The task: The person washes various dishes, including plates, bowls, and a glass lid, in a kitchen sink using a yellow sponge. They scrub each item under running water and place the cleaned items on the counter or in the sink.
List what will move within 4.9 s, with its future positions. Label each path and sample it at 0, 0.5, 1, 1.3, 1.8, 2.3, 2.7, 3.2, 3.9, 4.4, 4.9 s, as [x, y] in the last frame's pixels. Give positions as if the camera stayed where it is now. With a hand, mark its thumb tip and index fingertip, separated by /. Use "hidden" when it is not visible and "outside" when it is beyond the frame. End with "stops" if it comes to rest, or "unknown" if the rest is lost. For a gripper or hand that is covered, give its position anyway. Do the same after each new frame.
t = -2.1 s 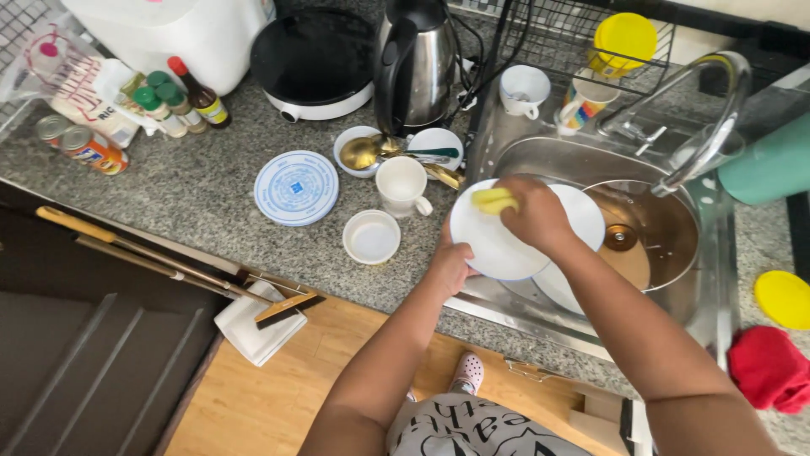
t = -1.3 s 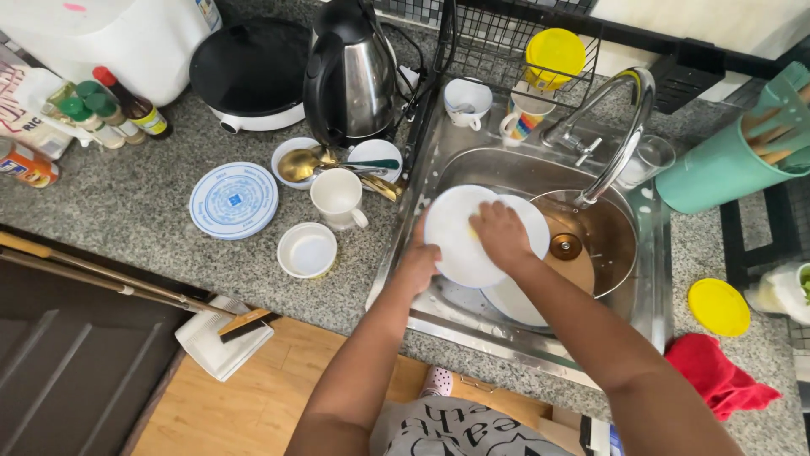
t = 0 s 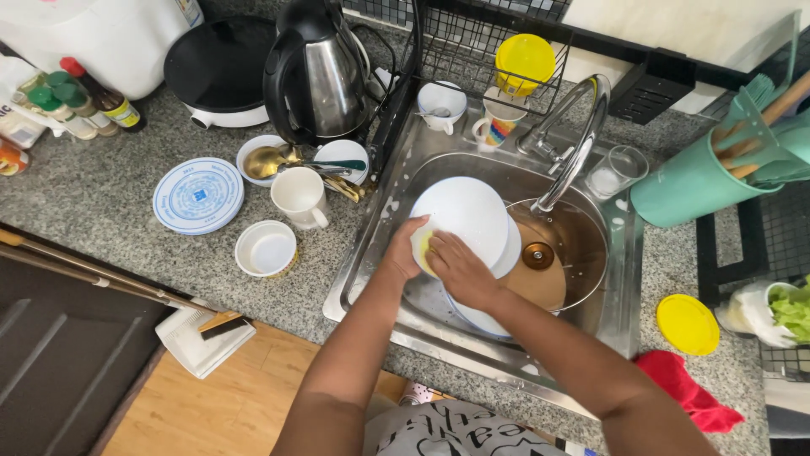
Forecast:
yellow sponge: [428, 248] [472, 232] [510, 219] [439, 215] [480, 183] [489, 193] [435, 223] [452, 190] [459, 183] [233, 143] [204, 156]
white bowl with blue rim: [458, 225] [439, 222] [445, 229] [451, 245] [460, 231] [447, 226] [446, 231] [440, 229] [398, 207] [179, 169] [180, 174]
left hand: [424, 216]/[440, 218] [400, 204]/[437, 201] [433, 220]/[439, 216] [455, 240]/[460, 228] [464, 245]/[467, 233] [426, 213]/[440, 210] [423, 220]/[436, 218] [418, 210]/[436, 216] [354, 180]/[395, 179] [132, 198]/[108, 161] [140, 195]/[120, 176]
right hand: [447, 267]/[434, 255] [439, 245]/[443, 219] [501, 207]/[503, 207] [447, 230]/[443, 219] [473, 189]/[476, 167] [487, 195]/[477, 188] [440, 225]/[439, 203] [448, 196]/[452, 179] [444, 183]/[461, 171] [220, 147]/[233, 132] [198, 166]/[208, 146]

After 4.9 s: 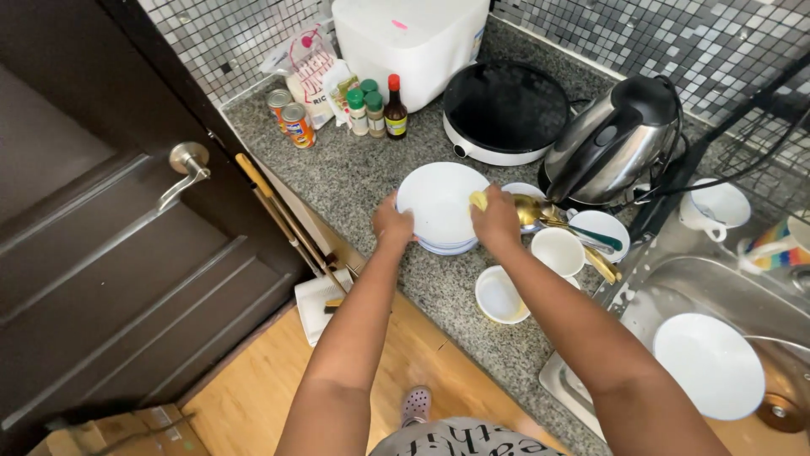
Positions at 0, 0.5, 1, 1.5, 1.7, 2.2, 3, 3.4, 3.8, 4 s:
yellow sponge: [480, 200] [542, 207] [758, 387] [679, 370] [704, 410] [740, 433] [701, 397] [752, 410] [751, 386] [715, 341]
white bowl with blue rim: [709, 366] [709, 366] [709, 366] [700, 372] [706, 377] [716, 383] [708, 370] [719, 370] [707, 366] [735, 375]
left hand: [410, 212]/[399, 190] [420, 204]/[393, 173] [744, 354]/[760, 345] [663, 373]/[644, 350] [662, 361]/[663, 350] [672, 362]/[677, 346] [675, 364]/[692, 368] [691, 360]/[712, 372] [676, 353]/[680, 359] [691, 355]/[708, 365]
right hand: [472, 208]/[487, 193] [534, 210]/[556, 199] [774, 384]/[772, 382] [683, 400]/[684, 374] [723, 423]/[706, 399] outside/[732, 421] [715, 429]/[699, 413] [754, 435]/[745, 423] [756, 417]/[745, 380] [708, 387]/[703, 350]

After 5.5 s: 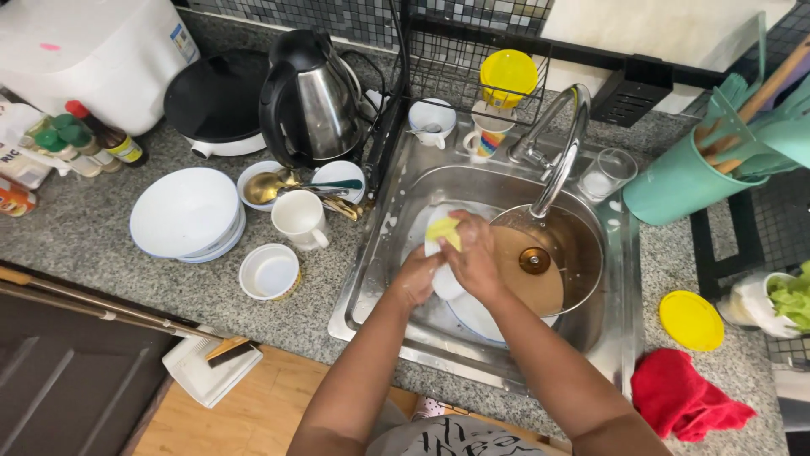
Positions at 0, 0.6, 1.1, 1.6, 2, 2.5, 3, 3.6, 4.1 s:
yellow sponge: [443, 231] [475, 203] [473, 208] [441, 226] [463, 209] [473, 223] [461, 252] [441, 232] [448, 221]
white bowl with blue rim: [444, 253] [456, 251] [440, 245] [438, 240] [447, 248] [435, 248] [446, 241] [459, 250] [424, 234]
left hand: [450, 249]/[457, 241] [458, 263]/[460, 250] [419, 230]/[424, 235] [417, 225]/[421, 234] [426, 228]/[430, 236] [395, 223]/[431, 212] [424, 265]/[422, 231] [430, 270]/[422, 219] [392, 251]/[392, 191]
right hand: [450, 236]/[458, 218] [473, 208]/[469, 193] [477, 210]/[474, 206] [446, 224]/[446, 216] [464, 200]/[469, 203] [458, 218]/[471, 220] [454, 251]/[461, 239] [453, 237]/[447, 228] [436, 227]/[458, 211]

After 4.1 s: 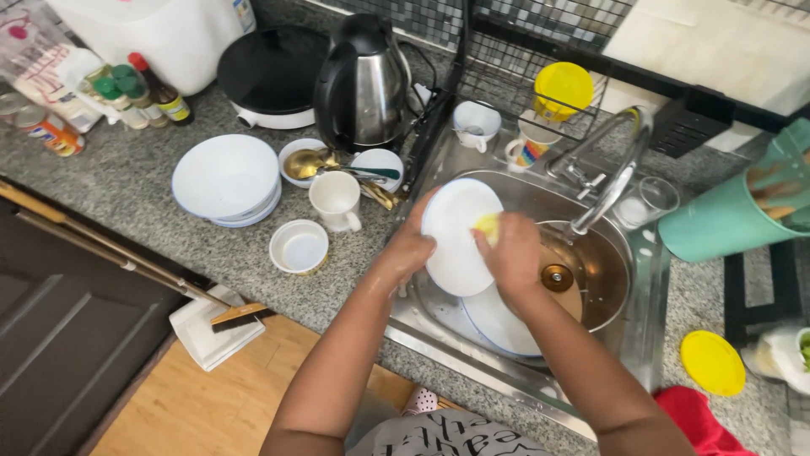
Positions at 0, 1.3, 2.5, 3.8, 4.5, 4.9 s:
yellow sponge: [487, 228] [283, 147] [301, 125] [611, 285] [569, 281] [549, 272]
white bowl with blue rim: [461, 237] [235, 164] [244, 171] [234, 170] stops
amber glass pot lid: [561, 277] [561, 277] [561, 277] [564, 280] [536, 269] [523, 270]
left hand: [429, 247]/[439, 189] [186, 169]/[171, 143] [194, 173]/[187, 156] [512, 290]/[502, 279] [506, 269]/[488, 266] [510, 270]/[495, 255]
right hand: [474, 231]/[499, 219] [265, 158]/[291, 134] [291, 126]/[305, 119] [609, 290]/[626, 283] [562, 309]/[570, 287] [544, 284]/[560, 269]

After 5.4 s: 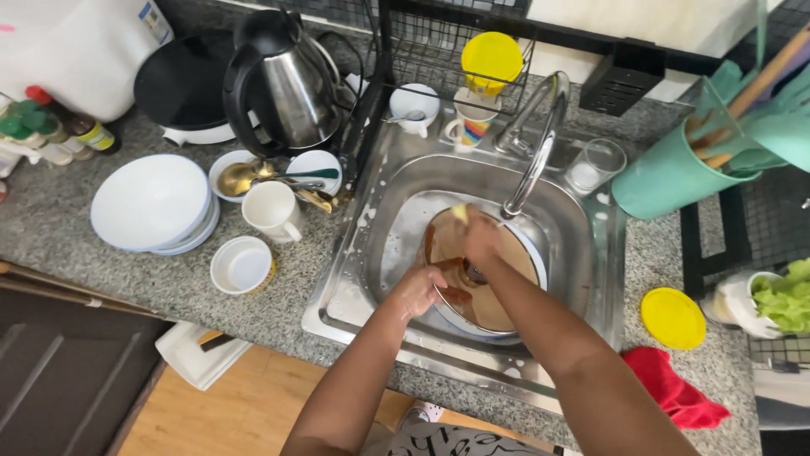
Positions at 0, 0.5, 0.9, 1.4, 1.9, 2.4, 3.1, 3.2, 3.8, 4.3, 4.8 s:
yellow sponge: [461, 214] [488, 241] [493, 229] [506, 215] [574, 231] [561, 280] [498, 230] [495, 228] [424, 226] [489, 239] [471, 247]
amber glass pot lid: [478, 270] [464, 252] [483, 255] [488, 273] [512, 247] [516, 247] [495, 258] [488, 264] [472, 259] [438, 228] [452, 240]
left hand: [440, 280]/[435, 243] [433, 277]/[416, 233] [444, 279]/[426, 235] [439, 286]/[434, 238] [440, 225]/[456, 243] [467, 217]/[485, 223] [434, 229]/[449, 218] [432, 230]/[449, 222] [423, 237]/[431, 229] [373, 227]/[391, 212] [397, 244]/[409, 228]
right hand: [460, 221]/[473, 214] [486, 251]/[499, 222] [484, 232]/[486, 207] [506, 217]/[529, 212] [571, 239]/[577, 216] [570, 290]/[569, 264] [499, 236]/[500, 216] [488, 244]/[474, 213] [426, 223]/[419, 209] [486, 239]/[501, 211] [454, 244]/[488, 225]

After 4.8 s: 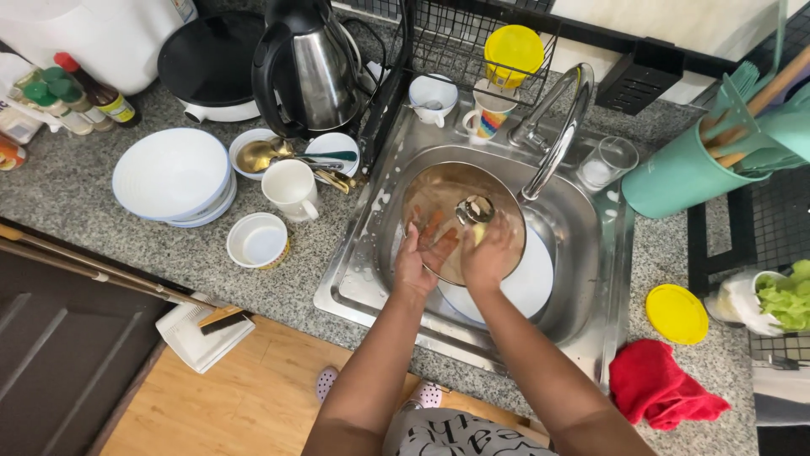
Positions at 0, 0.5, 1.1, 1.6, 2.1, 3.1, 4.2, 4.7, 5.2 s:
yellow sponge: [481, 233] [502, 229] [504, 200] [502, 199] [480, 237] [145, 157] [210, 205] [329, 163] [521, 263]
amber glass pot lid: [464, 223] [461, 229] [468, 240] [452, 240] [401, 218] [100, 136] [173, 159] [134, 157] [165, 152]
left hand: [411, 226]/[422, 212] [411, 229]/[420, 215] [420, 231]/[431, 217] [403, 233]/[415, 220] [327, 216]/[347, 203] outside/[85, 121] [116, 154]/[117, 142] [131, 138]/[106, 115] [423, 222]/[432, 211]
right hand: [465, 229]/[499, 213] [490, 230]/[497, 213] [493, 200]/[503, 199] [490, 194]/[496, 196] [472, 219]/[459, 211] [153, 159]/[122, 144] [219, 205]/[176, 186] [330, 168]/[326, 150] [508, 257]/[540, 243]

